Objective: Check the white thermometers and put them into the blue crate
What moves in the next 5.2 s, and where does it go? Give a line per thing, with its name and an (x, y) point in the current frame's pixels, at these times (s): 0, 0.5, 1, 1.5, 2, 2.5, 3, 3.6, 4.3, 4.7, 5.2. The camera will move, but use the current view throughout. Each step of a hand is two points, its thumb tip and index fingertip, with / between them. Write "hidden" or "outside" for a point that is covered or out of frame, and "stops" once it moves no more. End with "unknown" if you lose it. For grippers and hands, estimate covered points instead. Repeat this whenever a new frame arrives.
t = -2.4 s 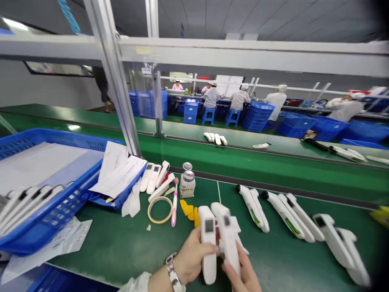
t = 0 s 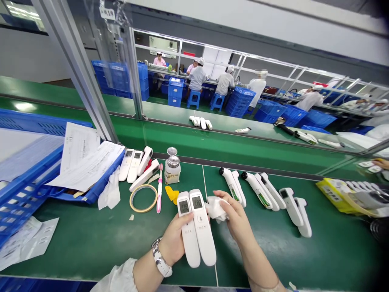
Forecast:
white infrared thermometer: (188, 229) (189, 228) (186, 223) (184, 215) (183, 217) (184, 219) stops
white infrared thermometer: (203, 227) (204, 227) (201, 226) (195, 226) (193, 226) (193, 226) (193, 226) (195, 227) stops
white cleaning cloth: (200, 187) (181, 164) (171, 161) (173, 161) (206, 205) (202, 226) (201, 224) (205, 225) (206, 226) (207, 227) (217, 218)
left hand: (196, 212)/(202, 208) (194, 211)/(201, 209) (193, 214)/(196, 204) (191, 207)/(196, 204) (191, 209)/(194, 208) (191, 209)/(195, 210) (191, 210)/(196, 211) (194, 212)/(198, 211) stops

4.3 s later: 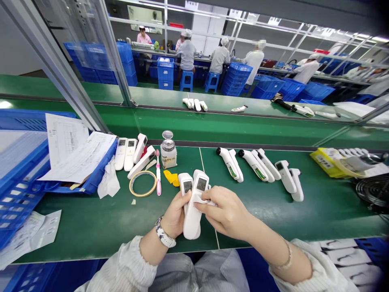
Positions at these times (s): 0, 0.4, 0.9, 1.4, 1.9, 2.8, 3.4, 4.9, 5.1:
white infrared thermometer: (185, 198) (186, 198) (185, 198) (191, 207) (195, 202) (191, 201) (193, 206) (189, 203) (188, 202)
white infrared thermometer: (195, 204) (196, 205) (197, 204) (206, 202) (207, 200) (200, 201) (199, 214) (198, 204) (197, 203)
white cleaning cloth: (204, 200) (205, 201) (215, 193) (221, 195) (221, 195) (217, 192) (207, 186) (170, 143) (196, 168)
left hand: (194, 191)/(198, 189) (194, 191)/(197, 190) (193, 192)/(198, 187) (187, 186)/(206, 185) (196, 193)/(199, 184) (207, 205)/(200, 189) (208, 216)/(203, 194) (201, 205)/(201, 192) (199, 203)/(199, 191)
right hand: (208, 208)/(198, 206) (210, 207)/(198, 206) (220, 200)/(209, 195) (204, 220)/(207, 193) (206, 218)/(200, 210) (212, 204)/(205, 199) (202, 194)/(200, 195) (181, 148)/(171, 145) (198, 169)/(192, 168)

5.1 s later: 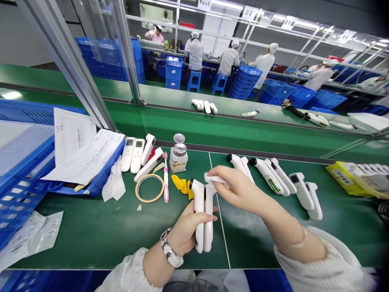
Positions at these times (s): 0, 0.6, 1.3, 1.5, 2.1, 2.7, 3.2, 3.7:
white infrared thermometer: (199, 214) (201, 215) (203, 215) (203, 215) (204, 214) (210, 217) (211, 215) (215, 218)
white infrared thermometer: (209, 216) (211, 217) (211, 218) (211, 219) (215, 216) (223, 216) (224, 216) (229, 220)
white cleaning cloth: (213, 178) (218, 195) (222, 195) (220, 195) (238, 192) (243, 194) stops
left hand: (213, 217)/(211, 202) (217, 220)/(214, 205) (223, 226)/(217, 210) (223, 227)/(217, 211) (221, 218)/(216, 202) (216, 209)/(214, 194) (211, 205)/(214, 193) (214, 206)/(218, 196)
right hand: (214, 180)/(206, 178) (218, 202)/(215, 202) (219, 204)/(216, 205) (218, 206)/(215, 207) (239, 205)/(241, 210) (222, 220)/(211, 210) (228, 221)/(220, 208) (226, 228)/(222, 210)

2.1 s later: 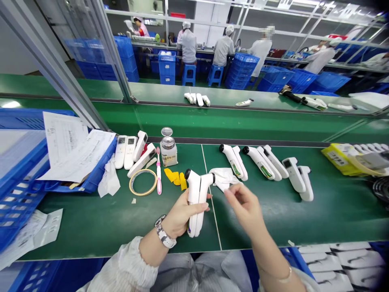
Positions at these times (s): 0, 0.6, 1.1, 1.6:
white infrared thermometer: (193, 202) (198, 204) (199, 202) (202, 204)
white infrared thermometer: (202, 203) (211, 202) (212, 202) (216, 206)
left hand: (208, 204)/(205, 190) (202, 195)/(202, 182) (198, 193)/(202, 182) (200, 194)/(205, 184)
right hand: (224, 190)/(227, 196) (208, 206)/(200, 198) (216, 206)/(209, 195) (213, 212)/(211, 197)

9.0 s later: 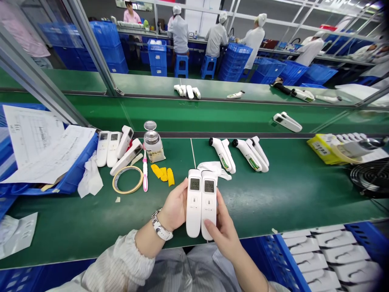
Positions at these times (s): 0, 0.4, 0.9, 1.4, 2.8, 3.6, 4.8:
white infrared thermometer: (209, 205) (209, 205) (210, 207) (218, 231) (207, 203) (204, 201) (214, 206)
left hand: (190, 179)/(208, 183) (190, 179)/(207, 183) (191, 180)/(208, 183) (191, 180)/(208, 181) (197, 183)/(199, 177) (202, 190)/(204, 181) (209, 199)/(208, 186)
right hand: (208, 217)/(217, 190) (207, 217)/(216, 190) (209, 219)/(218, 192) (223, 256)/(230, 206) (203, 224)/(211, 196) (205, 215)/(208, 192) (206, 213)/(205, 201)

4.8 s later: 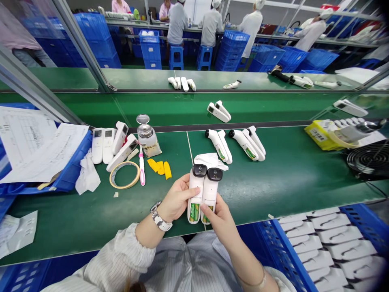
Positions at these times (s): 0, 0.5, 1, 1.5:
white infrared thermometer: (210, 195) (210, 194) (219, 192) (218, 191)
left hand: (204, 188)/(203, 176) (196, 178)/(195, 165) (190, 173)/(198, 166) (197, 180)/(197, 167)
right hand: (202, 203)/(201, 191) (209, 201)/(207, 191) (226, 196)/(214, 192) (222, 199)/(214, 190)

